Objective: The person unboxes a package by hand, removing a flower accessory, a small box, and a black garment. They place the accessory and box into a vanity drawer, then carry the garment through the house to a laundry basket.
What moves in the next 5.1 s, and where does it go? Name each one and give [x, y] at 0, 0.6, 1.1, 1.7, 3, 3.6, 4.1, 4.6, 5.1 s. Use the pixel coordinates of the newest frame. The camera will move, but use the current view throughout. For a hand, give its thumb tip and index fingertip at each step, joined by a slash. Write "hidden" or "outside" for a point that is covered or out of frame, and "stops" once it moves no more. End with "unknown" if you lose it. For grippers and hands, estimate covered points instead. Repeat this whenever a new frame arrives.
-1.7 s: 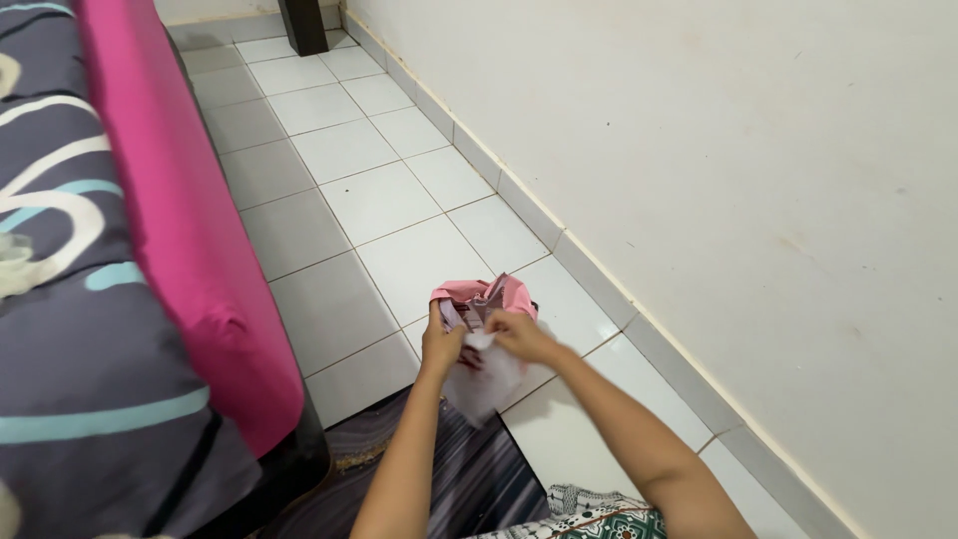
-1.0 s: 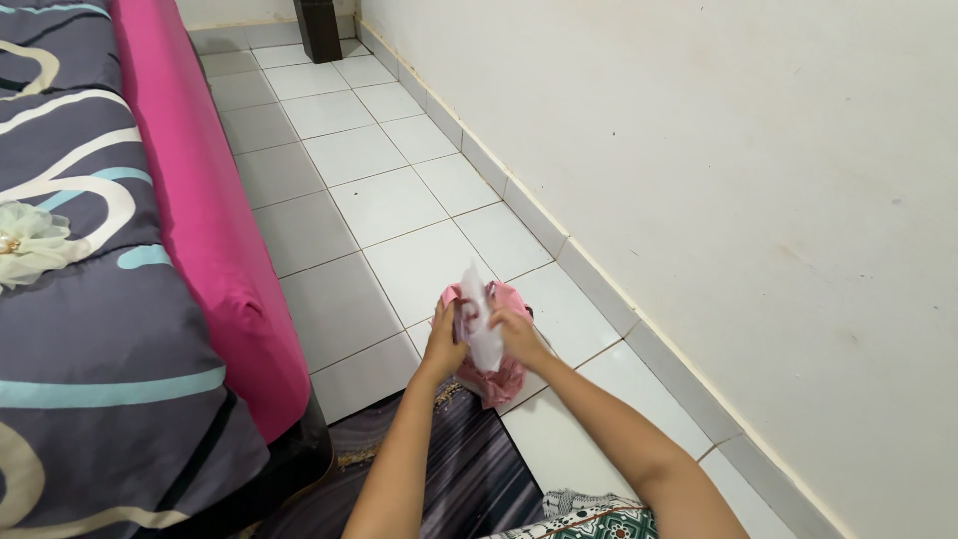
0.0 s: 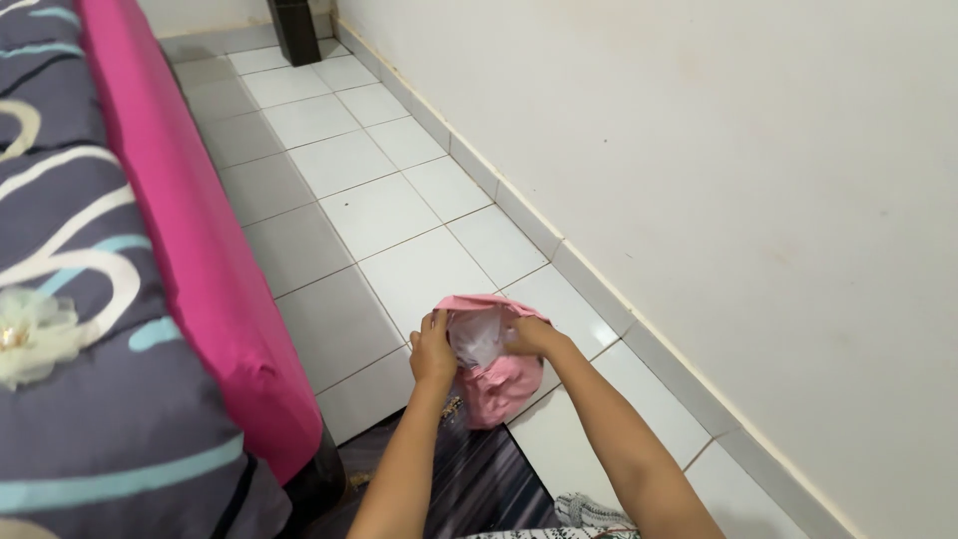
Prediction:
pink plastic mailer bag: [494, 365] [553, 359] [588, 390] [581, 411] [605, 459] [600, 489] [593, 460] [569, 445] [562, 429]
white translucent plastic wrap: [477, 335] [557, 336] [613, 382] [613, 410] [635, 453] hidden hidden hidden hidden
small clear pinkish plastic packet: hidden outside outside outside [752, 513] hidden hidden hidden hidden
small colorful box: hidden hidden outside outside outside outside outside outside [676, 472]
left hand: [442, 344]/[446, 313] [526, 331]/[519, 303] [582, 375]/[582, 347] [601, 407]/[587, 383] [619, 447]/[606, 428] [623, 467]/[621, 442] [605, 433]/[597, 411] [586, 423]/[577, 406] [580, 401]/[571, 384]
right hand: [502, 347]/[507, 333] [584, 369]/[584, 313] [665, 424]/[670, 402] outside [743, 500]/[744, 493] [606, 451]/[600, 430] [676, 442]/[674, 433] outside/[658, 530] [675, 473]/[672, 459]

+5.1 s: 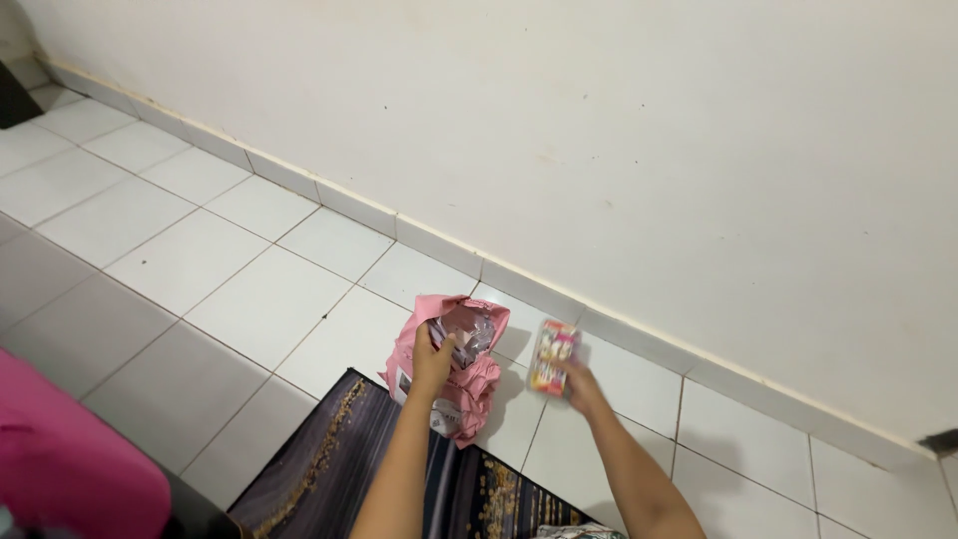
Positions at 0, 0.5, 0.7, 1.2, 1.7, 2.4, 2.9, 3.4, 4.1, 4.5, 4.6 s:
pink plastic mailer bag: [449, 367] [431, 315] [403, 276] [354, 239] outside hidden hidden hidden hidden hidden hidden
small colorful box: [554, 358] [483, 271] [468, 246] [381, 118] outside hidden hidden hidden hidden hidden hidden
left hand: [454, 336]/[443, 326] [417, 294]/[407, 278] [444, 301]/[421, 250] [330, 174]/[330, 194] outside unknown
right hand: [551, 358]/[548, 350] [487, 267]/[480, 267] [474, 237]/[465, 238] [384, 94]/[371, 115] outside unknown

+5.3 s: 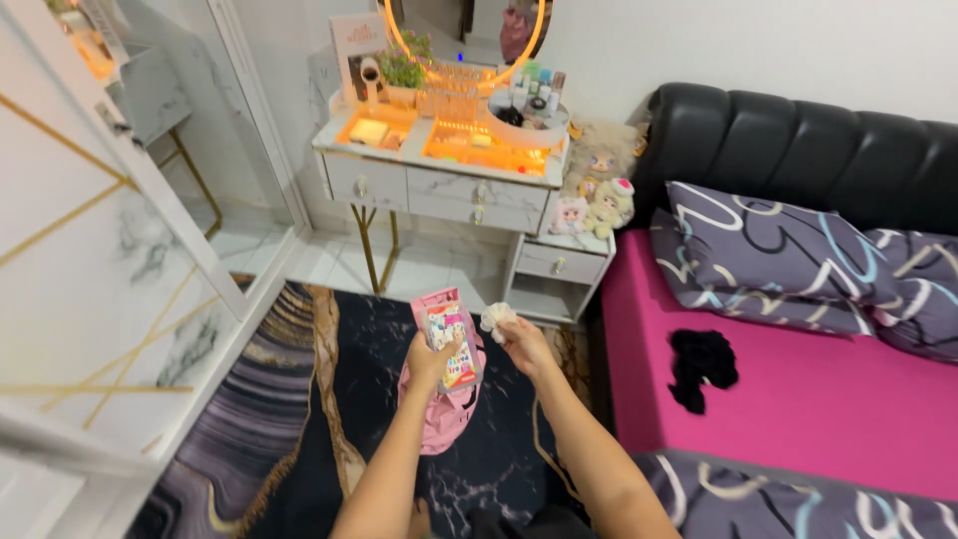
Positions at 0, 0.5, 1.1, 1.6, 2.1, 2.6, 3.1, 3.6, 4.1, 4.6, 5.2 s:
pink plastic mailer bag: [443, 400] [397, 297] [391, 231] [400, 222] [399, 217] [411, 208] [436, 227] [435, 225] [435, 224] [436, 224] [446, 222]
small colorful box: [452, 346] [403, 256] [394, 200] [407, 197] [411, 195] [437, 193] [462, 214] [460, 213] [460, 211] [460, 208] [465, 204]
cream fabric flower accessory: [498, 319] [466, 259] [458, 203] [478, 201] [477, 210] [507, 221] [545, 205] [537, 209] hidden hidden hidden
white vanity drawer with makeup compartments: [477, 190] [477, 190] [477, 190] [477, 190] [476, 183] [467, 195] [469, 196] [469, 196] [469, 196] [469, 196] [474, 215]
left hand: [458, 343]/[444, 335] [410, 248]/[399, 244] [399, 196]/[387, 197] [413, 194]/[403, 194] [416, 190]/[408, 188] [436, 194]/[448, 172] [462, 212]/[473, 189] [458, 209]/[472, 192] [458, 209]/[473, 190] [460, 208]/[473, 188] [469, 202]/[469, 185]
right hand: [505, 324]/[500, 316] [466, 248]/[465, 245] [451, 187]/[452, 187] [469, 182]/[474, 182] [470, 190]/[475, 187] [501, 199]/[501, 202] [538, 189]/[549, 187] [532, 195]/[538, 188] [517, 191]/[517, 187] [517, 191]/[519, 189] [508, 188]/[518, 197]

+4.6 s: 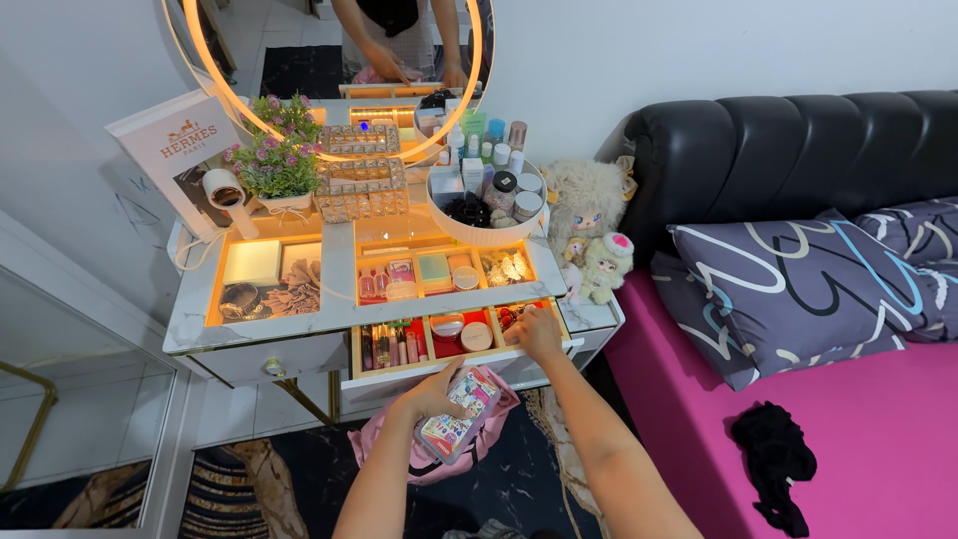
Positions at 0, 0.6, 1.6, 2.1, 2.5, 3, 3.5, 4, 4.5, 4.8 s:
pink plastic mailer bag: [434, 460] [443, 439] [492, 411] [588, 417] [659, 425] [672, 419] [668, 417] [658, 424] outside outside
small colorful box: [460, 412] [459, 391] [520, 374] [623, 391] [695, 403] [702, 395] [704, 397] [713, 417] outside outside
white vanity drawer with makeup compartments: [461, 370] [452, 346] [440, 314] [440, 314] [440, 314] [440, 314] hidden hidden hidden hidden
black garment: [774, 457] [774, 457] [774, 457] [774, 457] [794, 433] [779, 434] [800, 436] [812, 470] outside outside
left hand: [463, 422]/[461, 356] [468, 395]/[450, 347] [528, 379]/[518, 332] [634, 395]/[627, 352] [706, 408]/[691, 369] [715, 398]/[702, 364] [717, 401]/[705, 366] [723, 422]/[719, 380] outside outside
right hand: [517, 327]/[519, 321] [506, 331]/[523, 338] [558, 340]/[575, 320] [688, 401]/[719, 397] [755, 462]/[797, 434] [749, 467]/[783, 426] [821, 437]/[810, 434] [835, 500]/[830, 482] outside outside

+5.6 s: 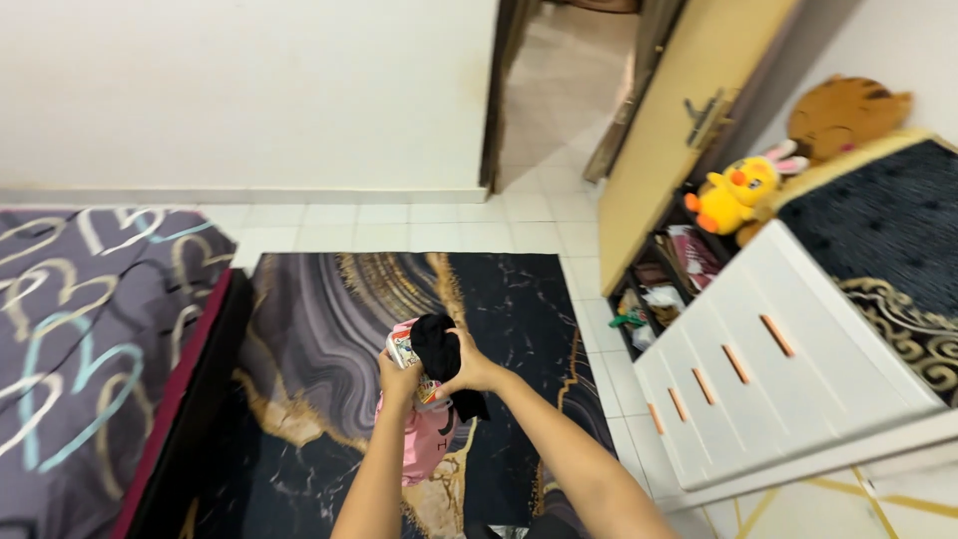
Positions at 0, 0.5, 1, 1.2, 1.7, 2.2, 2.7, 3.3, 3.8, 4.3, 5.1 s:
pink plastic mailer bag: [422, 427] [469, 348] [499, 293] [519, 281] [587, 245] [596, 216] [588, 169] [579, 149] [578, 125] [559, 108] [550, 94]
small colorful box: [413, 364] [480, 296] [513, 255] [534, 244] [596, 212] [604, 188] [594, 145] [580, 128] [578, 105] [560, 89] [551, 78]
black garment: [440, 353] [511, 290] [547, 260] [567, 249] [627, 215] [634, 193] [619, 151] [602, 127] [598, 106] [580, 87] [570, 75]
left hand: [422, 361]/[394, 346] [488, 295]/[468, 276] [521, 247]/[503, 234] [544, 236]/[524, 226] [602, 203]/[582, 198] [609, 179]/[590, 178] [600, 136]/[583, 137] [583, 120]/[567, 122] [581, 97]/[566, 100] [563, 82]/[551, 85] [554, 71]/[542, 74]
right hand: [439, 393]/[451, 328] [499, 301]/[514, 283] [533, 262]/[561, 253] [555, 249]/[578, 244] [618, 216]/[632, 207] [627, 191]/[635, 187] [612, 148]/[620, 146] [596, 126]/[602, 123] [593, 105]/[596, 102] [575, 85]/[579, 84] [565, 73]/[570, 72]

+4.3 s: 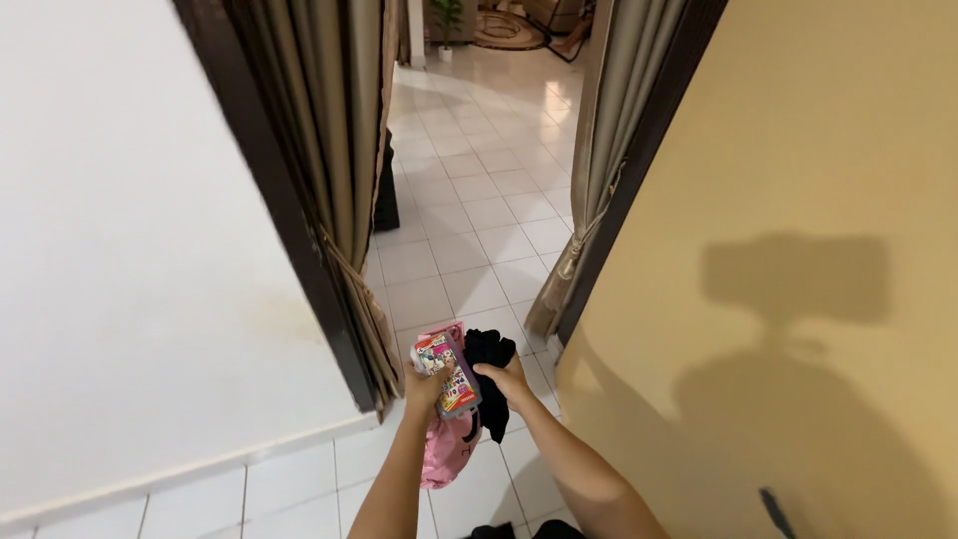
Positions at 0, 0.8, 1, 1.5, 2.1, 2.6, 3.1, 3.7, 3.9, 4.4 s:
pink plastic mailer bag: [449, 428] [432, 354] [444, 331] [463, 294] [453, 242] [444, 212] [449, 168] [446, 135] [442, 118] [440, 84]
small colorful box: [446, 373] [430, 310] [439, 289] [453, 258] [444, 214] [436, 187] [434, 146] [435, 117] [431, 101] [430, 68]
black garment: [488, 364] [466, 301] [472, 279] [484, 250] [469, 202] [460, 172] [460, 124] [456, 99] [452, 86] [451, 56]
left hand: [450, 361]/[427, 357] [434, 300]/[411, 298] [441, 279]/[420, 281] [454, 247]/[434, 252] [445, 204]/[426, 210] [436, 176]/[419, 183] [433, 136]/[418, 147] [435, 108]/[422, 116] [431, 92]/[420, 99] [429, 60]/[419, 68]
right hand: [476, 367]/[486, 347] [455, 304]/[466, 289] [463, 283]/[471, 269] [474, 250]/[490, 241] [462, 202]/[468, 194] [453, 172]/[457, 164] [456, 123]/[455, 118] [452, 98]/[452, 95] [447, 84]/[449, 80] [447, 55]/[448, 52]

